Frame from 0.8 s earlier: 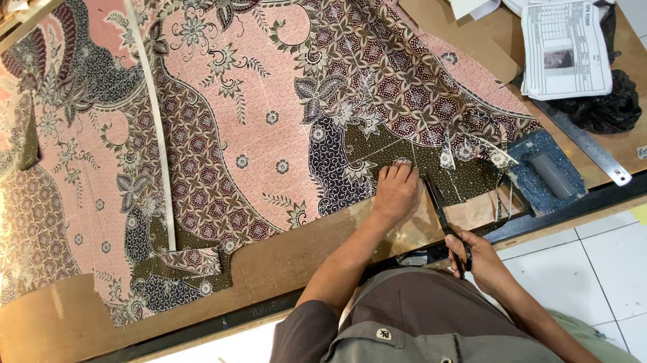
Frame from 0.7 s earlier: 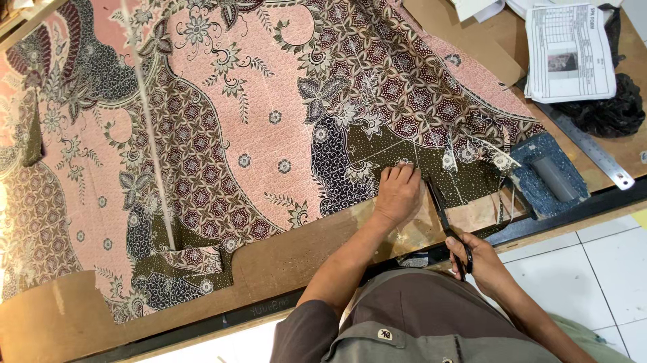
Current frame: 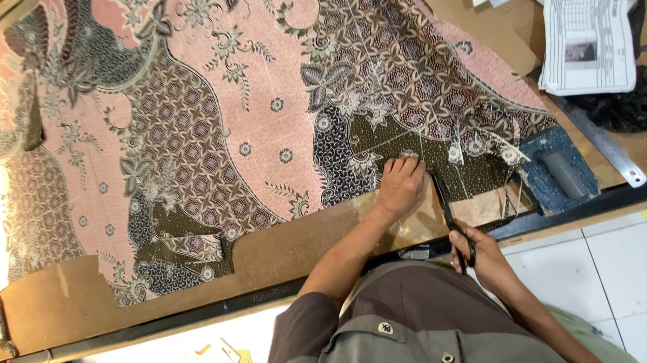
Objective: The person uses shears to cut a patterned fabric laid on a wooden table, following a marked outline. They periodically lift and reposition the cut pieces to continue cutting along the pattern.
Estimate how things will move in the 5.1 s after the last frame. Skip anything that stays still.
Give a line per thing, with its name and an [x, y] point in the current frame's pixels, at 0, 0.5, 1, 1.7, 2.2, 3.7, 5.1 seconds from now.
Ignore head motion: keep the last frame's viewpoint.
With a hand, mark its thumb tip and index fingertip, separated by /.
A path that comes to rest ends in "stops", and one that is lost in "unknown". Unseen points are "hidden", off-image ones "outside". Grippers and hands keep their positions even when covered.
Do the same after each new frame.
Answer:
black tailor's shears: [450, 221] [447, 230] [438, 223] [436, 224] [434, 216] [459, 213] [427, 211]
left hand: [423, 175]/[423, 161] [422, 181]/[422, 170] [421, 182]/[421, 173] [419, 187]/[424, 175] [418, 188]/[424, 178] [420, 188]/[424, 178] [379, 217]/[387, 219]
right hand: [453, 233]/[450, 239] [446, 242]/[444, 247] [434, 234]/[437, 243] [433, 234]/[436, 246] [430, 222]/[432, 233] [467, 213]/[467, 232] [433, 218]/[457, 216]

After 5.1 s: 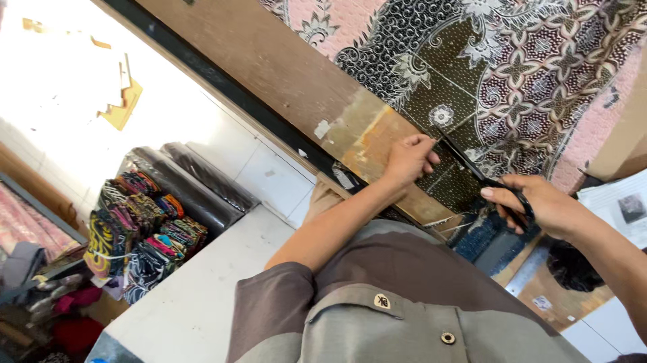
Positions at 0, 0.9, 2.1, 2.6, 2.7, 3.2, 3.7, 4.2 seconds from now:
black tailor's shears: [483, 179] [487, 187] [475, 175] [474, 173] [472, 171] [455, 159] [443, 147] [425, 128]
left hand: [432, 140]/[435, 148] [434, 145]/[436, 151] [416, 136]/[419, 137] stops
right hand: [484, 189]/[498, 206] [479, 203]/[495, 208] [480, 190]/[494, 200] [480, 192]/[494, 197] [475, 190]/[492, 193] [457, 179]/[472, 183] [441, 160]/[455, 165] [426, 137]/[440, 147]

